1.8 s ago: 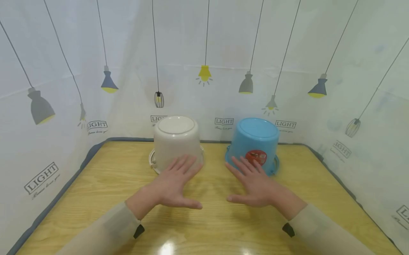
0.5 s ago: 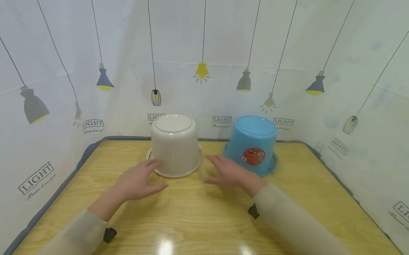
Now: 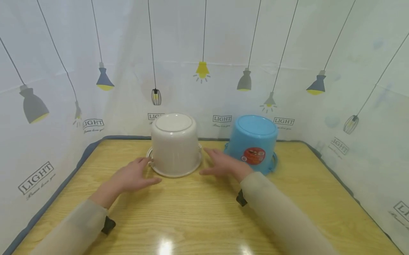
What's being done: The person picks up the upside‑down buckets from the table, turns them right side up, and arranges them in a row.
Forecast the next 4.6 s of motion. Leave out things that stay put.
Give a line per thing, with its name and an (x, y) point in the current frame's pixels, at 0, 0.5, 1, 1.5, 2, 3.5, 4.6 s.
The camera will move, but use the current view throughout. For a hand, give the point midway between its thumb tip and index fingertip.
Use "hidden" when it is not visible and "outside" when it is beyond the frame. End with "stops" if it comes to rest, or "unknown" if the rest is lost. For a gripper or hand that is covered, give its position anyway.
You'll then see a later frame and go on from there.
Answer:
cream plastic bucket: (174, 144) (174, 144) (174, 144) (174, 144) (174, 142) (173, 132) (172, 132)
left hand: (160, 165) (162, 164) (163, 163) (163, 163) (161, 161) (155, 151) (149, 140)
right hand: (202, 158) (199, 157) (195, 156) (195, 158) (194, 157) (195, 148) (201, 134)

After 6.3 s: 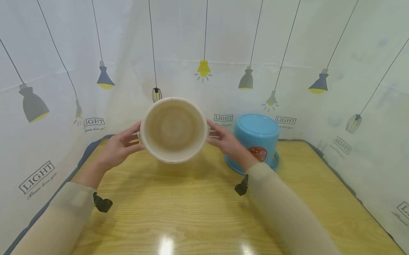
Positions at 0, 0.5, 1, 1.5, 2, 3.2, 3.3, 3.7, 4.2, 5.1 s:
cream plastic bucket: (174, 130) (173, 131) (173, 132) (174, 137) stops
left hand: (149, 133) (147, 131) (146, 126) (148, 124) (147, 124) (154, 140) (163, 145) (203, 169) (227, 173) (234, 158)
right hand: (205, 128) (206, 127) (205, 123) (205, 122) (203, 122) (213, 141) (216, 145) (231, 161) (255, 174) (267, 164)

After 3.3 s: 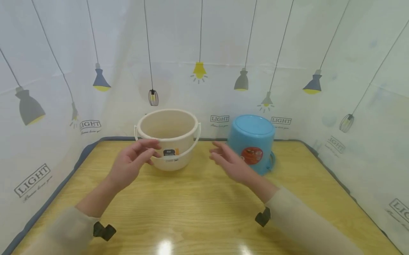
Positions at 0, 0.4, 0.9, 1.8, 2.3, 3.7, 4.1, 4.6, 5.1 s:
blue plastic bucket: (251, 144) (251, 144) (251, 144) (251, 144) (251, 144) (254, 141) (252, 140) (252, 139) (252, 133)
left hand: (159, 146) (200, 169) (223, 173) (230, 159) (228, 158) (231, 153) (231, 152) (228, 149) (224, 142)
right hand: (212, 146) (227, 161) (251, 174) (264, 164) (262, 164) (263, 159) (263, 156) (263, 154) (265, 152)

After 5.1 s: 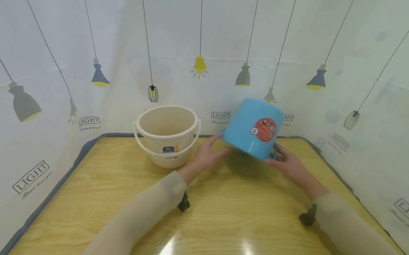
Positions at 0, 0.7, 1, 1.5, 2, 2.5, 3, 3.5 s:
blue plastic bucket: (253, 130) (251, 132) (253, 137) (255, 135) (252, 134) (251, 134) (250, 136) (246, 139)
left hand: (225, 139) (224, 137) (228, 136) (229, 133) (226, 132) (225, 130) (224, 125) (222, 123)
right hand: (267, 149) (271, 143) (274, 141) (275, 142) (275, 141) (277, 135) (276, 128) (272, 128)

